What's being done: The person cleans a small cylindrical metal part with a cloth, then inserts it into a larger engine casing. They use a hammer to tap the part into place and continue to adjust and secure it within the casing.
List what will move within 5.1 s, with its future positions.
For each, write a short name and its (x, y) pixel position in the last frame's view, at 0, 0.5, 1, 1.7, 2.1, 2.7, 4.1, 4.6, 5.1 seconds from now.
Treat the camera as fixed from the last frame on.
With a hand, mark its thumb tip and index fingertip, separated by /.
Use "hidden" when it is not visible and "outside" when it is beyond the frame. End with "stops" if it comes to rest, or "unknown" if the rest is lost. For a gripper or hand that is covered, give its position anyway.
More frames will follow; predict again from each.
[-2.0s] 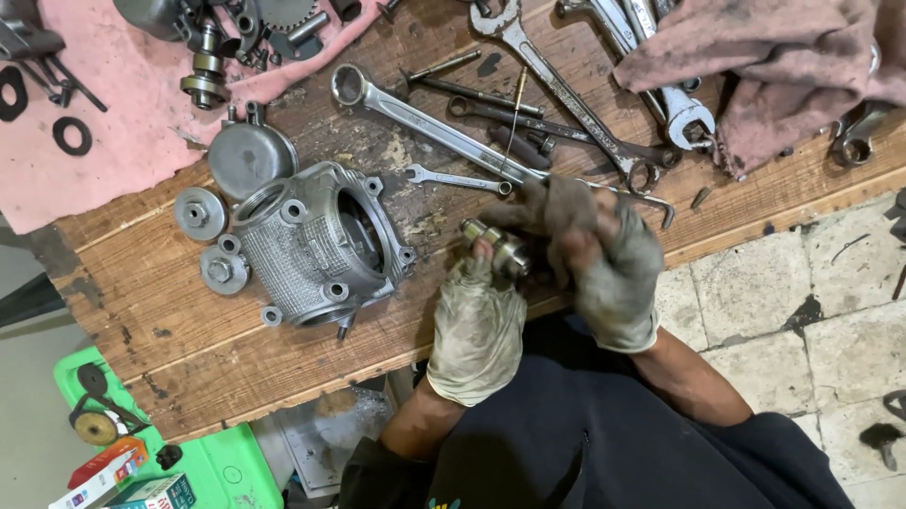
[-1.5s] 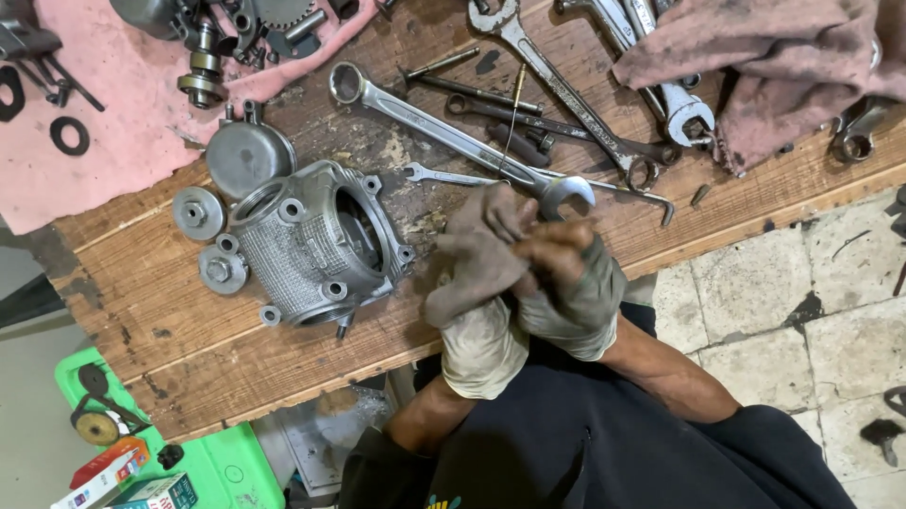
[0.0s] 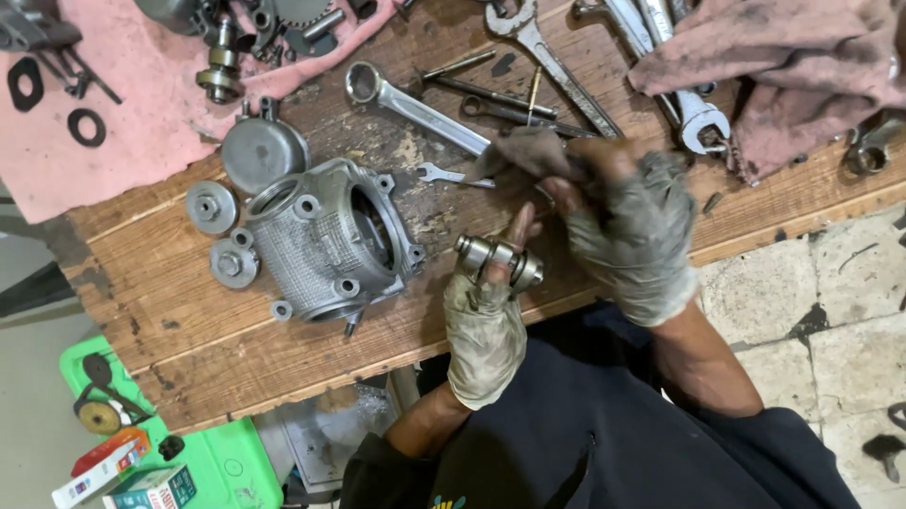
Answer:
small steel camshaft with bearing: (500, 260) (502, 258) (523, 227) (468, 241) (473, 262) (448, 286) (410, 297) (404, 308) (401, 302)
brown-grey cleaning cloth: (529, 156) (556, 174) stops
finned aluminium engine casing: (331, 240) (331, 240) (331, 240) (358, 246) (389, 264) (419, 266) (409, 262) stops
left hand: (506, 254)/(517, 237) (505, 265)/(511, 228) (408, 313)/(279, 271) (385, 283)/(311, 201) (401, 294)/(327, 214) (429, 311)/(365, 225) (381, 327)/(340, 207) (381, 326)/(341, 216) (389, 328)/(344, 218)
right hand: (555, 177)/(575, 159) (510, 300)/(532, 230) (532, 249)/(546, 211) (479, 265)/(489, 229) (481, 286)/(511, 245) (449, 301)/(459, 271) (449, 301)/(433, 299) (438, 303)/(423, 296) (425, 310)/(413, 285)

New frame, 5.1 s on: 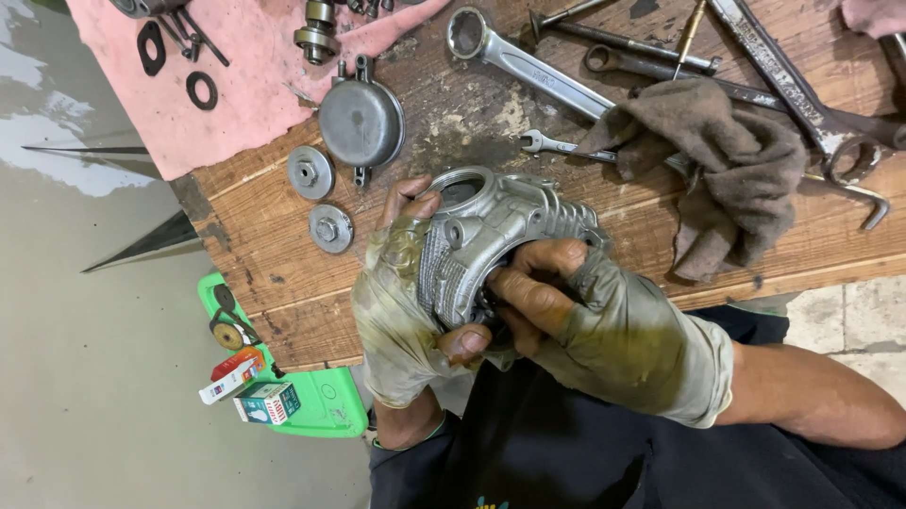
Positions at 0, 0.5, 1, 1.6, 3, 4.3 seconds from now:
finned aluminium engine casing: (500, 252) (497, 252) (490, 247) (494, 251) (483, 253) (481, 252)
left hand: (479, 334)/(433, 201) (473, 332)/(432, 200) (466, 331)/(427, 198) (470, 333)/(431, 195) (451, 331)/(419, 192) (449, 334)/(419, 193)
right hand: (515, 304)/(504, 275) (531, 328)/(509, 293) (516, 322)/(502, 294) (514, 315)/(503, 288) (486, 309)/(486, 269) (521, 308)/(504, 297)

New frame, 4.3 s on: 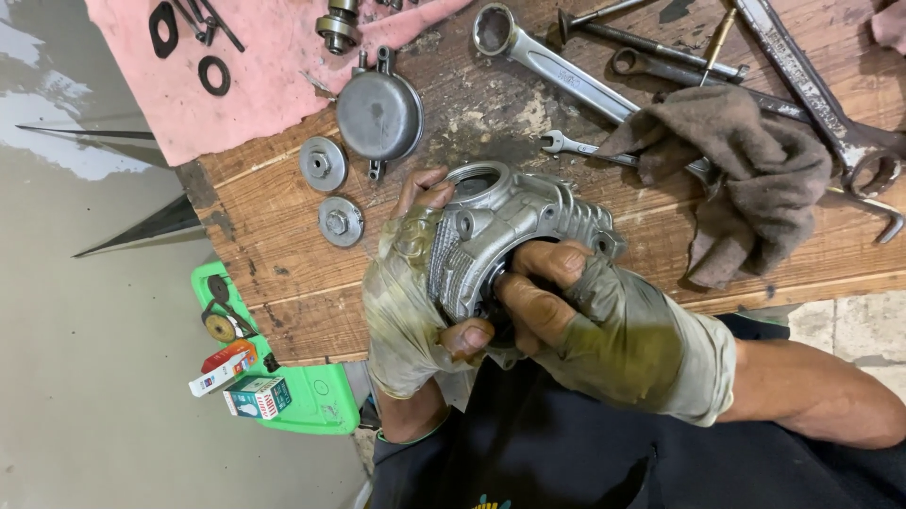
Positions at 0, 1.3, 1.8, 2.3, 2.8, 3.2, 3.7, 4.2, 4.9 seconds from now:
small steel camshaft with bearing: (495, 287) hidden hidden (515, 290) (497, 285) (503, 293) (472, 273) (421, 265) (430, 267)
finned aluminium engine casing: (512, 249) (527, 253) (537, 252) (528, 252) (513, 252) (514, 258) (480, 272) (406, 276) (480, 252)
left hand: (479, 330)/(449, 187) (516, 339)/(469, 196) (526, 333)/(470, 199) (507, 325)/(463, 195) (481, 322)/(449, 189) (491, 325)/(449, 190) (443, 318)/(467, 171) (354, 282)/(410, 177) (480, 254)/(452, 166)
right hand: (538, 307)/(521, 296) (533, 328)/(527, 297) (541, 327)/(539, 300) (530, 318)/(519, 295) (513, 305)/(510, 273) (512, 302)/(505, 278) (481, 295)/(473, 264) (437, 281)/(410, 252) (450, 277)/(421, 260)

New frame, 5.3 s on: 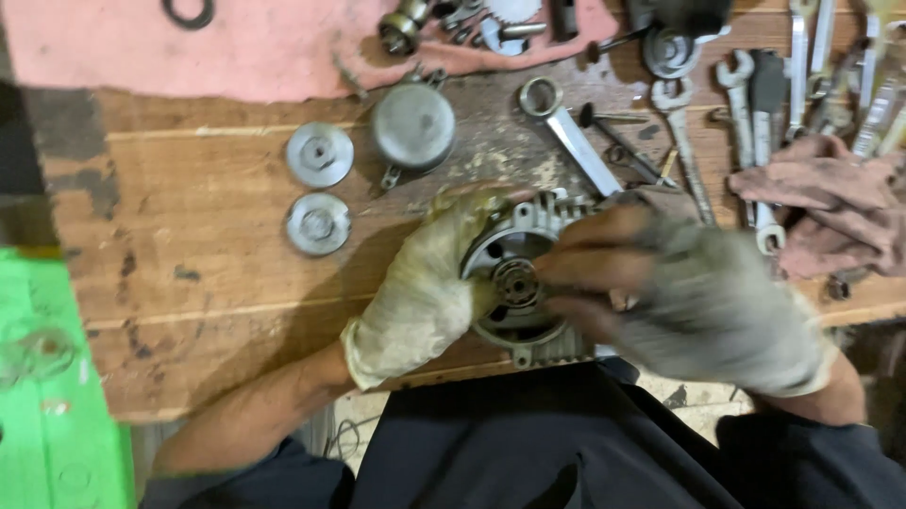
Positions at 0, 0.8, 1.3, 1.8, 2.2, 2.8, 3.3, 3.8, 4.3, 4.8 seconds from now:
small steel camshaft with bearing: (515, 284) (554, 272) (553, 277) (553, 276) (554, 276) (546, 282) (534, 292) (565, 273) (582, 284) (586, 289)
finned aluminium engine casing: (532, 277) (580, 270) (578, 275) (579, 271) (579, 270) (574, 273) (560, 283) (590, 270) (604, 274) (600, 267)
large tarnished combination wrench: (692, 173) (699, 155) (848, 246) (767, 350) (775, 350) (822, 269) (802, 290) (776, 328) (661, 346) (723, 281)
left hand: (510, 257)/(528, 193) (543, 290)/(554, 177) (566, 289)/(560, 180) (569, 270)/(559, 182) (567, 273)/(556, 183) (529, 292)/(561, 219) (506, 292)/(541, 258) (557, 288)/(558, 253) (603, 293)/(570, 252) (598, 298)/(572, 278)
right hand: (818, 224)/(759, 182) (684, 165)/(689, 175) (852, 200)/(838, 206) (798, 342)/(756, 339) (732, 337)/(730, 354) (798, 310)/(778, 265) (828, 311)/(873, 255) (848, 293)/(812, 273) (732, 280)/(733, 232) (692, 270)/(690, 238)

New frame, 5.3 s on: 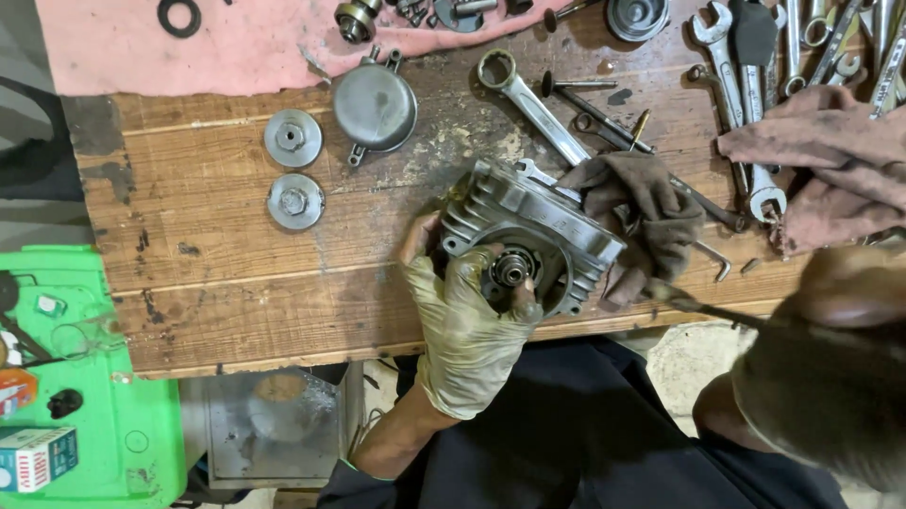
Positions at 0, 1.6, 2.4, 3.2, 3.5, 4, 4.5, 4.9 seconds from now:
small steel camshaft with bearing: (512, 270) (508, 278) (505, 281) (506, 281) (506, 278) (508, 281) (525, 284) (532, 276)
large tarnished combination wrench: (786, 331) (719, 374) (710, 375) (711, 389) (715, 383) (718, 376) (703, 280) (687, 182)
left hand: (522, 273)/(493, 244) (514, 287)/(491, 254) (501, 292)/(491, 255) (510, 286)/(492, 253) (507, 285)/(493, 257) (502, 295)/(499, 256) (520, 293)/(510, 258) (527, 288)/(513, 252)
right hand: (889, 194)/(852, 153) (740, 387)/(701, 354) (725, 372)/(661, 339) (724, 386)/(660, 349) (740, 384)/(676, 353) (709, 359)/(654, 334) unknown

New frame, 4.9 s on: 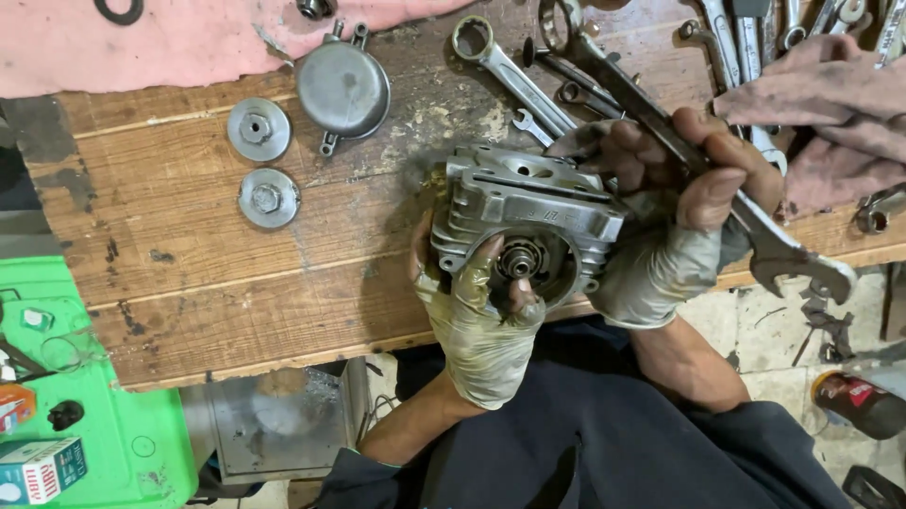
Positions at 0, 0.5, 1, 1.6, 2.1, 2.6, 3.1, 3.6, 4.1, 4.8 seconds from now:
small steel camshaft with bearing: (520, 262) (530, 242) (535, 240) (530, 246) (539, 242) (539, 245) (546, 237) (541, 230) (538, 231) (549, 224)
finned aluminium engine casing: (527, 229) (521, 208) (532, 205) (526, 210) (530, 210) (533, 211) (539, 205) (533, 197) (531, 197) (540, 188)
large tarnished combination wrench: (679, 148) (686, 105) (742, 158) (712, 383) (751, 375) (764, 416) (774, 449) (640, 303) (624, 291) (695, 266)
left hand: (515, 274)/(497, 237) (537, 294)/(500, 244) (535, 257)/(526, 212) (516, 246)/(502, 199) (528, 237)/(469, 181) (534, 245)/(522, 223) (543, 247)/(521, 190) (537, 230)/(504, 162) (539, 251)/(544, 205) (548, 245)/(551, 202)
right hand: (728, 184)/(700, 128) (704, 112)/(649, 57) (766, 180)/(720, 177) (714, 371)/(664, 354) (821, 416)/(787, 393) (810, 174)/(758, 92) (843, 73)/(752, 94) (553, 292)/(562, 276) (549, 271)/(554, 262) (676, 291)/(630, 254)

